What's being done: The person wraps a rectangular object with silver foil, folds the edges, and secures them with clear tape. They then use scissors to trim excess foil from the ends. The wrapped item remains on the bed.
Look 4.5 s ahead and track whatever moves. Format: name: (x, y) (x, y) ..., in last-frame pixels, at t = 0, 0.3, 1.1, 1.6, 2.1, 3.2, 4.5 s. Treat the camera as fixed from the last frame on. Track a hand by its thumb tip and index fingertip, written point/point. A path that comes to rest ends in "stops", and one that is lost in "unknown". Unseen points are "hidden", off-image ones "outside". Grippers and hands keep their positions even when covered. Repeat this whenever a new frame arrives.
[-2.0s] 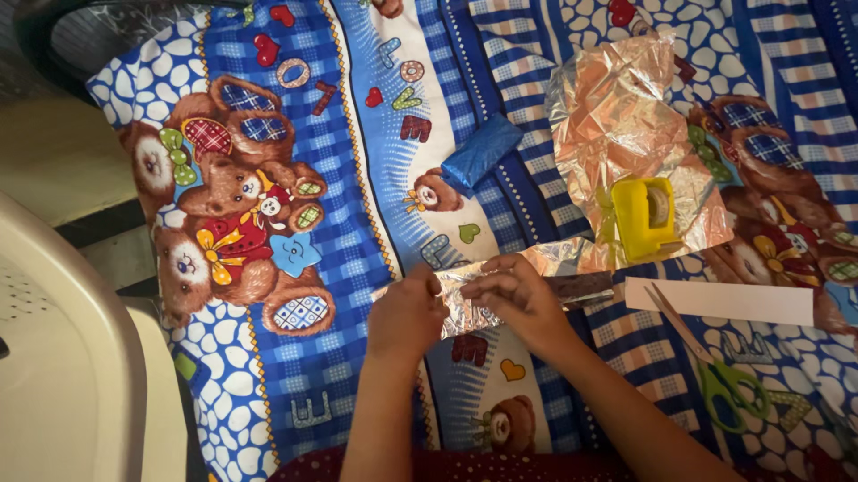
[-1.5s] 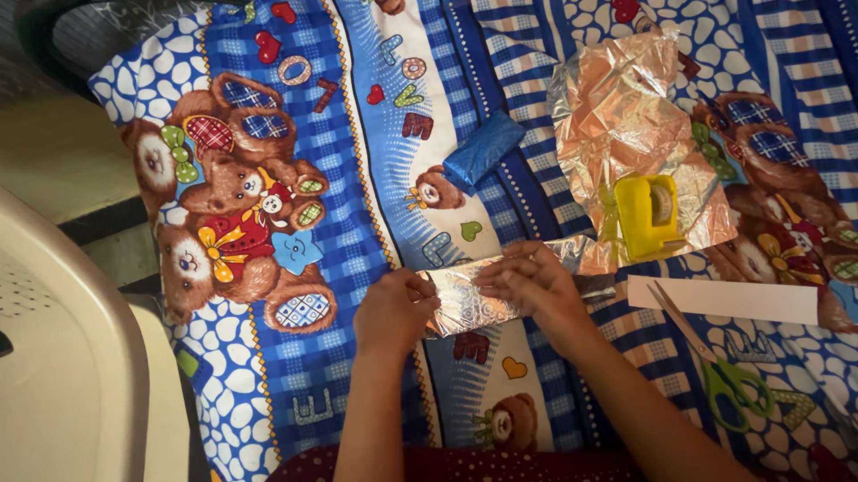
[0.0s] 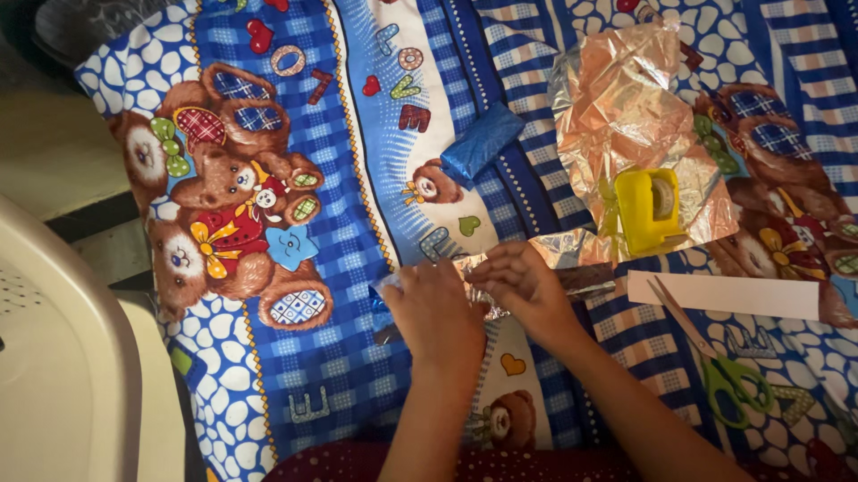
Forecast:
left hand: (480, 310)/(441, 276) (463, 293)/(439, 300) (448, 290)/(431, 296) stops
right hand: (492, 287)/(491, 259) (494, 283)/(492, 262) (477, 291)/(466, 294) (476, 289)/(467, 293) (473, 295)/(468, 287) (476, 292)/(468, 285) (468, 291)/(465, 291)

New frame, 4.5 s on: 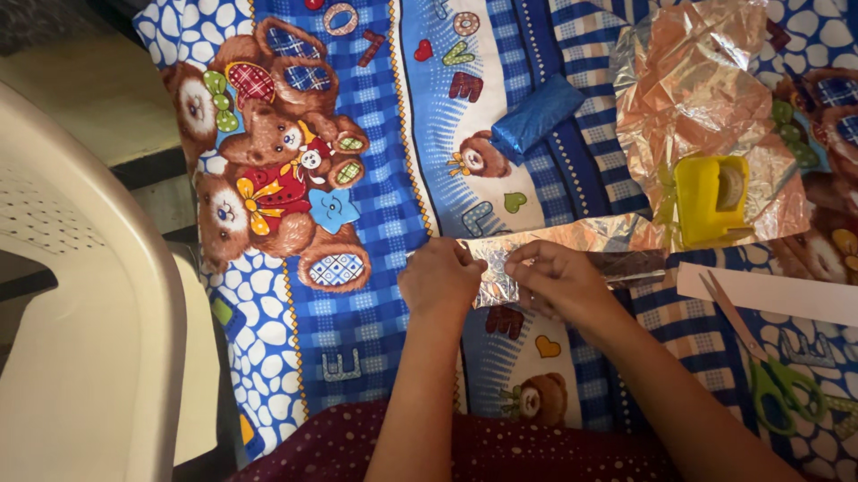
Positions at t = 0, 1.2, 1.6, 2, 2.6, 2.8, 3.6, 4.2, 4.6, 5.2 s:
right hand: (512, 268)/(507, 268) (513, 264)/(514, 260) (512, 265)/(513, 260) (512, 264)/(515, 260) (516, 268)/(515, 259) (517, 272)/(515, 258) (514, 270)/(518, 260) (500, 263)/(520, 257) (501, 263)/(523, 254) (517, 250)/(535, 252)

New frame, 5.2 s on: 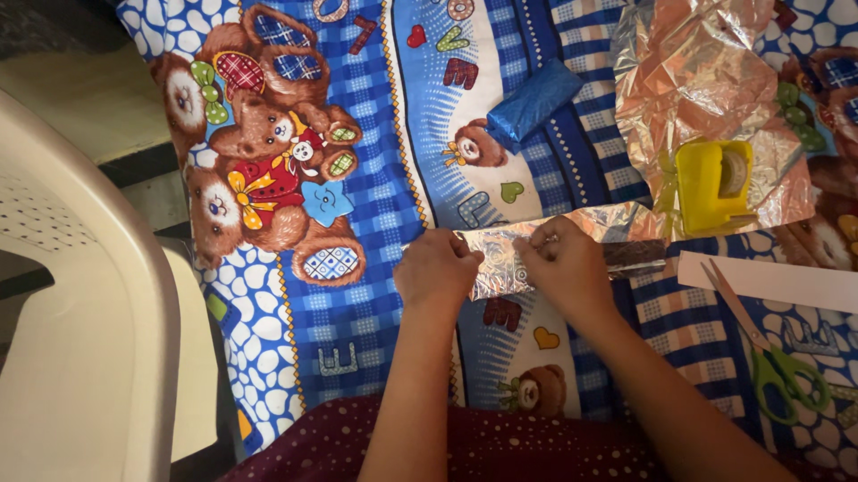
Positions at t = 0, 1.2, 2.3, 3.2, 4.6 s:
left hand: (481, 256)/(463, 259) (474, 251)/(454, 250) (553, 257)/(551, 257) (547, 272)/(559, 253) (554, 280)/(560, 252)
right hand: (517, 242)/(536, 245) (637, 280)/(629, 266) (553, 321)/(589, 252) (786, 212)/(779, 217) (777, 204)/(751, 209)

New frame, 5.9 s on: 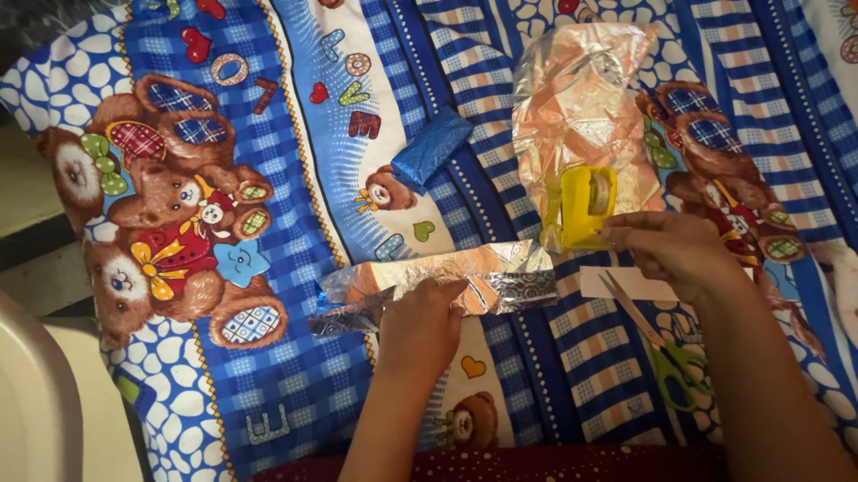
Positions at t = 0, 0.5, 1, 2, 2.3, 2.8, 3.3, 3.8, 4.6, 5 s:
yellow tape dispenser: (587, 208) (594, 201) (597, 206) (601, 214) stops
right hand: (614, 236)/(610, 231) (628, 227)/(620, 220) (622, 232)/(630, 227) (648, 222)/(655, 219) (652, 213)/(659, 223) (655, 219)/(663, 231) (648, 218)/(654, 233) (662, 214)/(655, 229) (660, 227)/(660, 236) (664, 228)/(660, 239)

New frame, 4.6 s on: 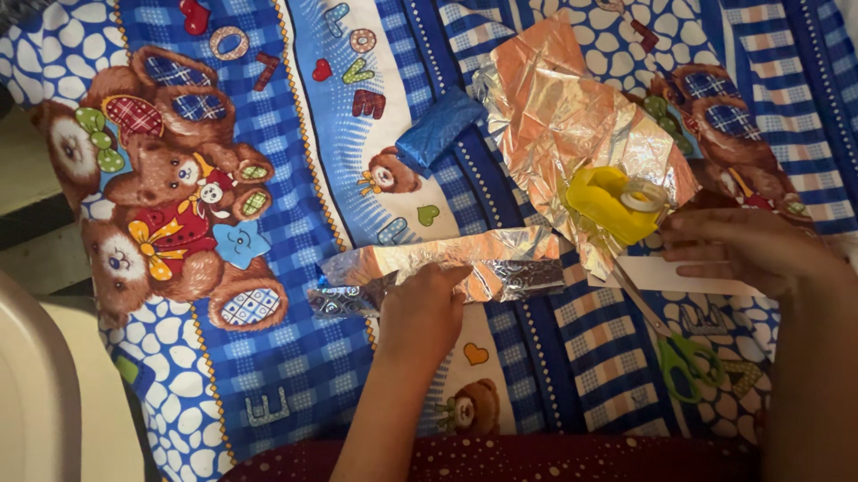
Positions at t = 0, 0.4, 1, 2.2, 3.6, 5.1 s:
left hand: (460, 297)/(467, 270) (458, 295)/(466, 270) (453, 295)/(465, 270) (462, 274)/(465, 267) (459, 277)/(461, 271) (463, 278)/(445, 273)
right hand: (674, 217)/(674, 226) (679, 217)/(674, 229) (694, 230)/(699, 234) (500, 282)/(482, 269) (481, 280)/(479, 273) (478, 274)/(479, 268)

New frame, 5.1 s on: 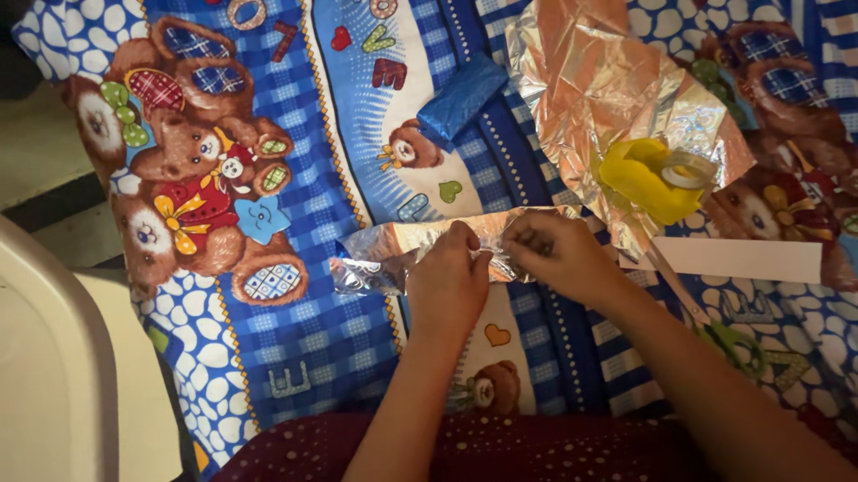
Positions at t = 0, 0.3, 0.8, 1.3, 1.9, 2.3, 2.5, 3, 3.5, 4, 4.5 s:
silver foil-wrapped rectangular package: (456, 249) (455, 252) (454, 252) (457, 249) (458, 250) (456, 249) (456, 249) (464, 256) (462, 255) (490, 234) (501, 229)
left hand: (488, 253)/(470, 248) (488, 254)/(469, 247) (487, 254)/(468, 248) (489, 253)/(470, 247) (486, 256)/(469, 247) (488, 253)/(470, 247) (487, 254)/(469, 248) (445, 236)/(436, 235) (402, 239)/(392, 250) (439, 254)/(418, 232) (417, 261)/(406, 272)
right hand: (504, 249)/(505, 243) (503, 248)/(508, 244) (501, 248)/(505, 242) (498, 246)/(509, 241) (498, 242)/(521, 239) (490, 237)/(521, 251) (489, 237)/(522, 254) (522, 218)/(541, 236) (471, 292)/(470, 224) (534, 238)/(496, 199) (452, 322)/(449, 255)

